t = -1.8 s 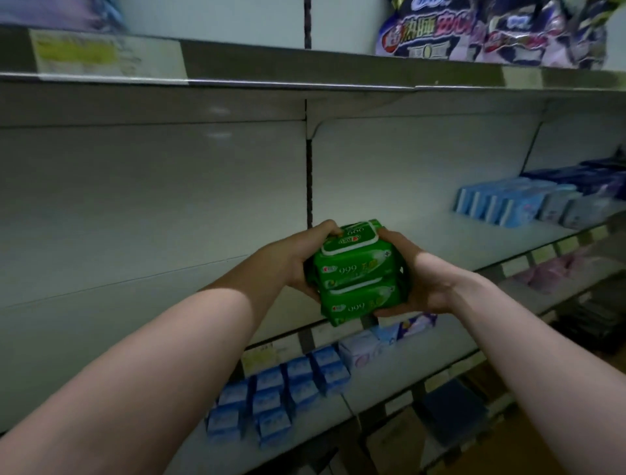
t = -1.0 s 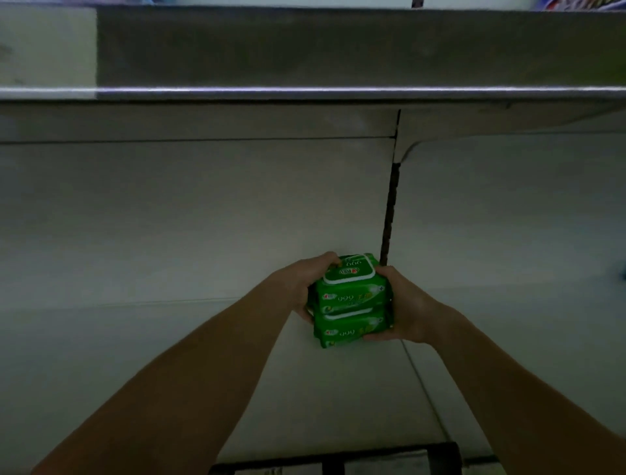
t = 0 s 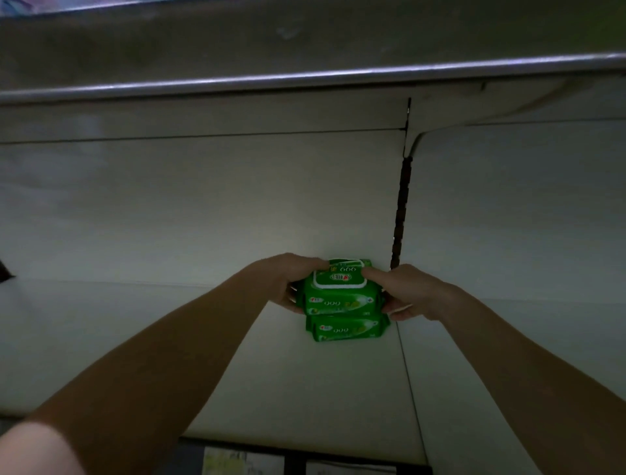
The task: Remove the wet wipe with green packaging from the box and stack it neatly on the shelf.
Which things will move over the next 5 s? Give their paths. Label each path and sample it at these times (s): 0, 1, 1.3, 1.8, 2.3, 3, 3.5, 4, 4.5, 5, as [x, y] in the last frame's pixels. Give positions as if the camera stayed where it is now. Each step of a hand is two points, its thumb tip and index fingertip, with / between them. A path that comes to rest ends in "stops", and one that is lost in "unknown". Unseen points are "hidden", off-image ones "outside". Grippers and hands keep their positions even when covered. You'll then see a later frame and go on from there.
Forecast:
green wet wipe pack: [348, 326] [340, 303] [374, 297] [371, 292] [365, 284] [358, 273] stops
green wet wipe pack: [342, 288] [298, 263] [267, 269] [300, 282] [377, 290] [344, 322] [363, 319] [359, 312] [359, 316] [363, 318]
left hand: [331, 270]/[325, 284] [303, 271]/[302, 265] [273, 277]/[276, 257] [299, 287]/[312, 271] [377, 297]/[385, 282] [319, 346]/[320, 321] [347, 327]/[337, 281] [340, 324]/[338, 273] [336, 306]/[341, 270] [331, 300]/[334, 273]
right hand: [357, 271]/[366, 290] [343, 296]/[352, 293] [348, 279]/[350, 246] [370, 296]/[369, 283] [374, 291]/[375, 257] [370, 350]/[370, 313] [399, 327]/[405, 287] [373, 328]/[373, 268] [378, 307]/[375, 283] [387, 294]/[377, 281]

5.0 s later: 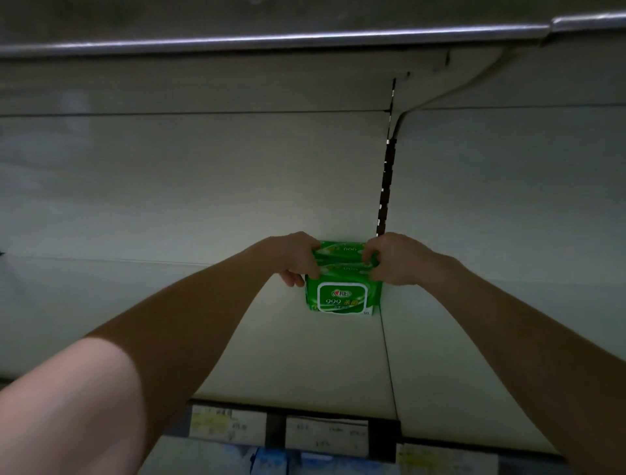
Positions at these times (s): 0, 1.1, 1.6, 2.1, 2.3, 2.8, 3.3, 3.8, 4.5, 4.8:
left hand: [316, 275]/[320, 251] outside unknown
right hand: [369, 271]/[360, 259] outside unknown

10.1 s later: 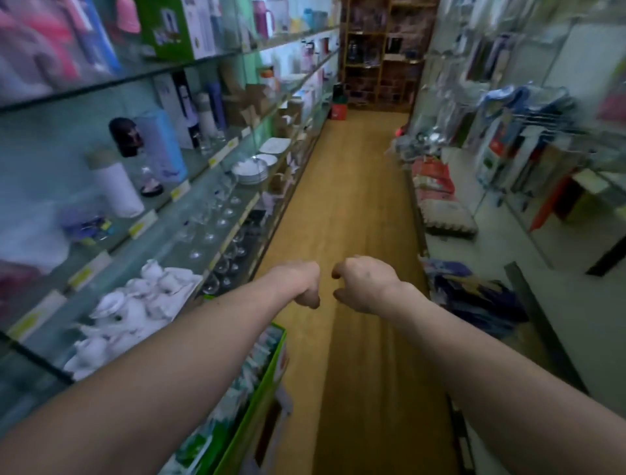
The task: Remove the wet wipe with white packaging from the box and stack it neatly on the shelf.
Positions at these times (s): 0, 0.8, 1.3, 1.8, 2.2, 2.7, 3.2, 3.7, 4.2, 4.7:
pair of white leaf-print wet wipe packs: hidden [211, 361] [211, 361] [217, 350] [215, 364] [208, 361] [208, 344] [229, 299] [350, 218] outside
left hand: [319, 301]/[313, 274] [198, 368]/[189, 368] [208, 371]/[184, 372] [218, 362]/[206, 353] [216, 364]/[205, 359] [201, 351]/[201, 365] [192, 339]/[195, 343] [218, 287]/[219, 290] [343, 206]/[344, 214] outside
right hand: [333, 288]/[332, 275] [222, 337]/[217, 330] [229, 355]/[228, 348] [219, 365]/[227, 353] [218, 356]/[223, 348] [212, 343]/[222, 342] [212, 332]/[222, 341] [238, 286]/[251, 283] [374, 201]/[373, 195] outside

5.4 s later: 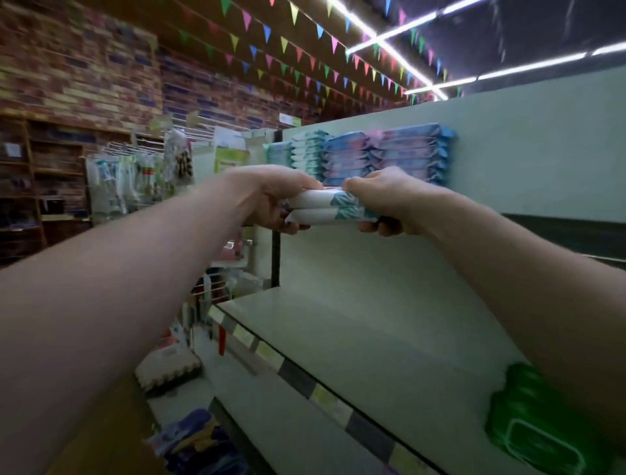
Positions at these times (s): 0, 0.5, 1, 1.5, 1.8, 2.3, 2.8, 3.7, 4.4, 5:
pair of white leaf-print wet wipe packs: [328, 206] [421, 164] [453, 173] [455, 178] [454, 182] [448, 182] [442, 184] [443, 185] [434, 189] [434, 189]
left hand: [323, 197]/[321, 207] [422, 165]/[417, 178] [464, 180]/[458, 191] [463, 193]/[462, 195] [449, 203]/[458, 202] [443, 186]/[457, 197] [437, 196]/[455, 198] [442, 194]/[460, 190] [442, 199]/[454, 192] [346, 171]/[347, 163]
right hand: [347, 182]/[347, 199] [445, 150]/[446, 174] [470, 172]/[485, 196] [490, 215]/[496, 213] [484, 214]/[492, 209] [479, 197]/[485, 198] [488, 209]/[483, 194] [493, 206]/[487, 196] [472, 202]/[471, 195] [368, 173]/[377, 168]

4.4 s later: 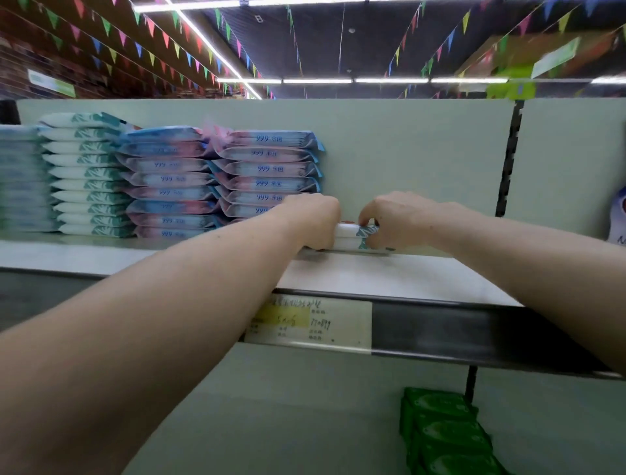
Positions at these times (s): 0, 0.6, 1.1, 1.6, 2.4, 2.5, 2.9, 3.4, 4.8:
left hand: [326, 234]/[334, 222] [180, 209]/[179, 189] unknown
right hand: [364, 240]/[357, 228] [229, 215]/[242, 203] unknown

